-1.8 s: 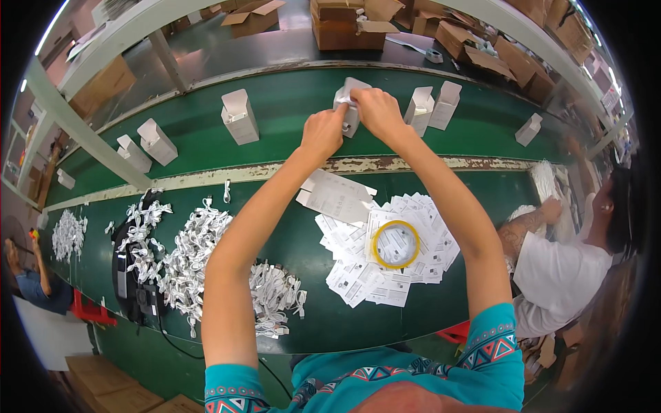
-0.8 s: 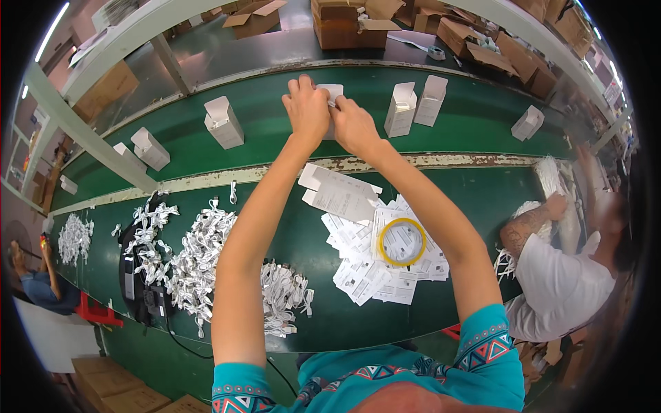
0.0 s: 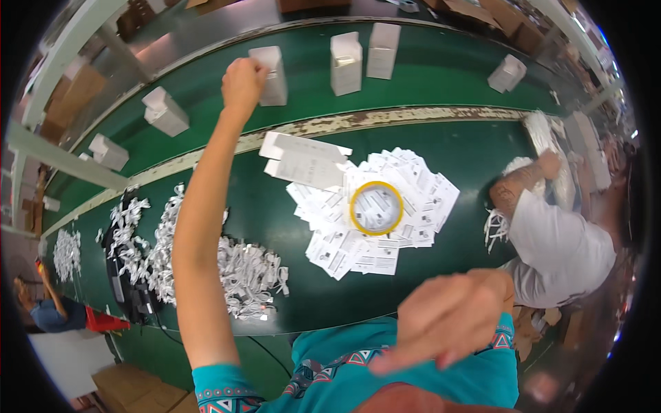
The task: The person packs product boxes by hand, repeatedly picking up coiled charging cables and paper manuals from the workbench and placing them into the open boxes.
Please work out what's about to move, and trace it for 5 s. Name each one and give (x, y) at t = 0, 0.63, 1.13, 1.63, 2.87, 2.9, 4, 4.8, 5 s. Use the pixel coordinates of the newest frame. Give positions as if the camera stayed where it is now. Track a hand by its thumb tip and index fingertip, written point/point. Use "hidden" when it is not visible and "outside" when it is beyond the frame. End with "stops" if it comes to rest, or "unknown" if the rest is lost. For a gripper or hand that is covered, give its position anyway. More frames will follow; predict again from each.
small white product box: (270, 76) (121, 155) stops
small white product box: (346, 64) (346, 64) (346, 64) (346, 64) (256, 75) (255, 75) (245, 83) (162, 121) (162, 121)
small white product box: (383, 51) (383, 51) (383, 51) (383, 51) (383, 51) (383, 51) (383, 51) (283, 71) (264, 74)
coiled white charging cable: hidden hidden (233, 223) hidden (264, 67) (265, 65) hidden hidden hidden
printed paper manual: hidden (406, 190) (406, 182) (384, 105) hidden hidden hidden hidden hidden
left hand: (263, 73)/(255, 74) (263, 248)/(240, 243) (226, 210)/(231, 206) (294, 101)/(296, 86) (255, 70)/(255, 64) (257, 69)/(256, 64) (233, 77)/(234, 63) (259, 80)/(254, 68) (264, 79)/(255, 70)
right hand: (418, 351)/(383, 353) (398, 181)/(405, 178) (403, 170)/(405, 167) (406, 104)/(407, 95) (280, 88)/(271, 79) (279, 87)/(269, 79) (396, 188)/(402, 184) (396, 181)/(404, 176) (401, 177)/(410, 176)

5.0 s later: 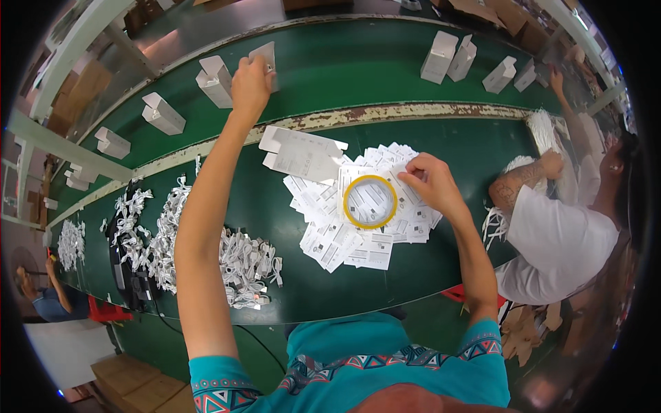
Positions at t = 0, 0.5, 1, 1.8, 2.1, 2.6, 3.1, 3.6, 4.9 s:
small white product box: (265, 68) (299, 78) (287, 75) (256, 78) (255, 83) (174, 106) stops
small white product box: (438, 57) (438, 57) (438, 57) (438, 57) (438, 57) (438, 57) (438, 57) (438, 57) (332, 62)
coiled white charging cable: (197, 164) (197, 164) (204, 171) (272, 65) hidden hidden hidden hidden hidden
coiled white charging cable: hidden hidden hidden hidden hidden hidden (218, 201) (207, 189) hidden
printed paper manual: (411, 181) (304, 55) (293, 68) hidden hidden hidden hidden hidden hidden
printed paper manual: hidden hidden hidden hidden hidden hidden (404, 188) (405, 179) (318, 59)
left hand: (271, 73)/(262, 65) (310, 84)/(305, 73) (225, 148)/(219, 141) (267, 70)/(262, 68) (263, 68)/(255, 76) (244, 130)/(242, 125) (218, 209)/(210, 207) (204, 191)/(202, 193) (309, 73)/(311, 60)
right hand: (401, 175)/(410, 174) (318, 63)/(317, 58) (306, 77)/(302, 71) (293, 95)/(272, 77) (364, 304)/(325, 298) (419, 194)/(419, 192) (392, 180)/(402, 180) (401, 173)/(405, 170) (330, 67)/(331, 64)

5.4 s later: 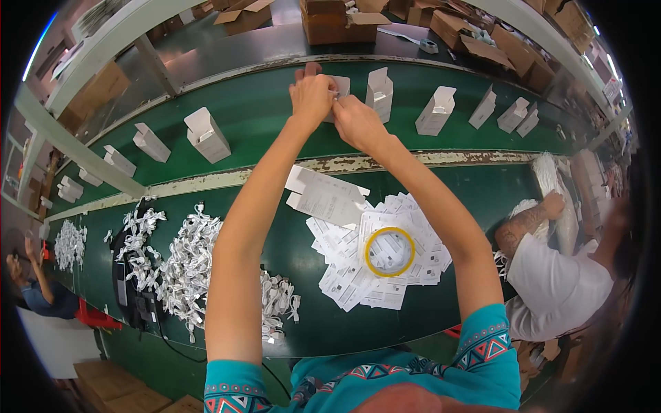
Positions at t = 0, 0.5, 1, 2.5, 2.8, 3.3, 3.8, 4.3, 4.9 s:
small white product box: (336, 97) (328, 98) (316, 96) (172, 136) stops
small white product box: (379, 95) (379, 95) (379, 95) (379, 95) (379, 95) (293, 104) (280, 106) (265, 111) (185, 132)
coiled white charging cable: hidden hidden hidden (256, 232) (294, 171) (287, 128) (282, 91) hidden hidden
printed paper manual: hidden hidden (423, 228) (426, 224) (396, 185) hidden hidden hidden hidden
left hand: (333, 93)/(331, 89) (313, 92)/(315, 89) (302, 89)/(302, 85) (258, 221)/(258, 216) (299, 175)/(300, 155) (286, 124)/(294, 110) (274, 91)/(273, 87) (269, 98)/(266, 91) (262, 166)/(245, 171)
right hand: (338, 115)/(336, 107) (346, 123)/(333, 104) (422, 210)/(422, 212) (432, 205)/(434, 203) (410, 168)/(412, 161) (303, 104)/(303, 100) (294, 114)/(289, 103) (288, 115)/(279, 106) (413, 228)/(426, 222)

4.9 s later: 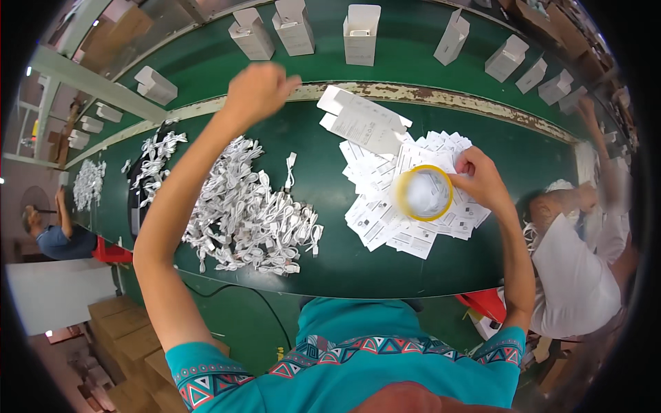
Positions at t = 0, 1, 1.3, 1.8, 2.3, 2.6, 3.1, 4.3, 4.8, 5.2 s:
small white product box: (360, 35) (315, 45) (298, 34) (277, 36) (274, 33) (266, 41) (201, 43) stops
small white product box: (451, 38) (451, 38) (451, 38) (451, 38) (451, 38) (451, 38) (451, 38) (329, 17) (321, 28) (312, 30)
coiled white charging cable: (290, 171) hidden hidden (269, 25) (297, 31) hidden hidden hidden hidden hidden
coiled white charging cable: hidden hidden hidden hidden hidden hidden (254, 153) hidden hidden (305, 15)
printed paper manual: hidden (331, 24) (313, 27) hidden hidden hidden hidden hidden hidden hidden
printed paper manual: hidden hidden hidden hidden hidden hidden hidden (342, 6) (313, 22) hidden
left hand: (292, 86)/(272, 90) (312, 59)/(316, 49) (308, 59)/(313, 51) (272, 35)/(271, 32) (286, 35)/(284, 29) (276, 41)/(271, 37) (257, 142)/(248, 141) (339, 47)/(337, 36) (295, 44)/(311, 27) (307, 13)/(305, 9)
right hand: (448, 173)/(462, 171) (355, 15)/(361, 13) (326, 43)/(325, 37) (304, 54)/(304, 44) (318, 58)/(301, 43) (359, 79)/(351, 66) (446, 177)/(460, 174) (368, 3)/outside (331, 34)/(330, 32) (317, 42)/(317, 39)

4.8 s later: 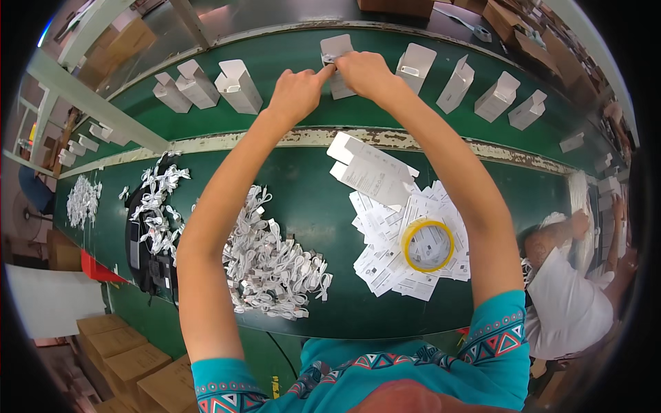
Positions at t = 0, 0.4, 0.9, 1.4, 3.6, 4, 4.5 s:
small white product box: (339, 67) (330, 69) (328, 66) (309, 70) (198, 82) stops
small white product box: (414, 69) (414, 69) (414, 69) (414, 69) (315, 72) (305, 74) (288, 72)
coiled white charging cable: hidden hidden hidden hidden (308, 67) (291, 70) (272, 75)
printed paper manual: hidden hidden hidden hidden (329, 42) (289, 58) hidden
left hand: (312, 82)/(329, 66) (328, 51)/(326, 47) (319, 60)/(318, 56) (310, 58)/(303, 52) (300, 75)/(303, 59) (302, 79)/(291, 66) (274, 78)/(274, 68)
right hand: (348, 73)/(346, 71) (333, 82)/(334, 78) (405, 163)/(387, 160) (481, 254)/(482, 254) (349, 34)/(346, 29) (301, 51)/(297, 46) (292, 81)/(295, 77)

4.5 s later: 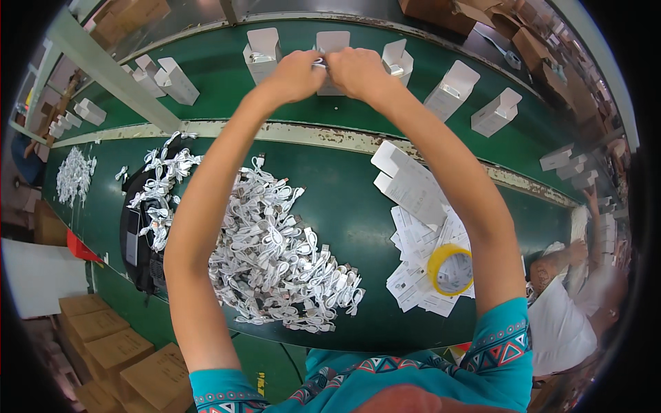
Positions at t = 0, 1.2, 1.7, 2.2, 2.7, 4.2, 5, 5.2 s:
small white product box: (333, 64) (297, 49) (334, 63) (274, 60) stops
small white product box: (397, 64) (397, 64) (397, 64) (329, 64) (330, 80) (251, 68) (237, 63) (237, 63)
small white product box: (451, 90) (451, 90) (451, 90) (451, 90) (451, 90) (451, 90) (310, 65) (315, 68)
printed paper manual: hidden hidden (507, 284) (491, 157) (318, 65) hidden hidden hidden
printed paper manual: hidden hidden hidden hidden hidden hidden (505, 192) (445, 111)
left hand: (322, 67)/(322, 56) (284, 57)/(274, 57) (283, 54)/(282, 39) (321, 73)/(317, 52) (322, 89)/(317, 74) (248, 58)/(238, 64) (300, 70)/(296, 52) (310, 81)/(305, 66)
right hand: (339, 74)/(340, 70) (355, 110)/(342, 92) (508, 276)/(521, 262) (503, 142)/(506, 137) (330, 78)/(321, 71) (503, 389)/(481, 388) (514, 189)/(513, 185) (467, 117)/(466, 107)

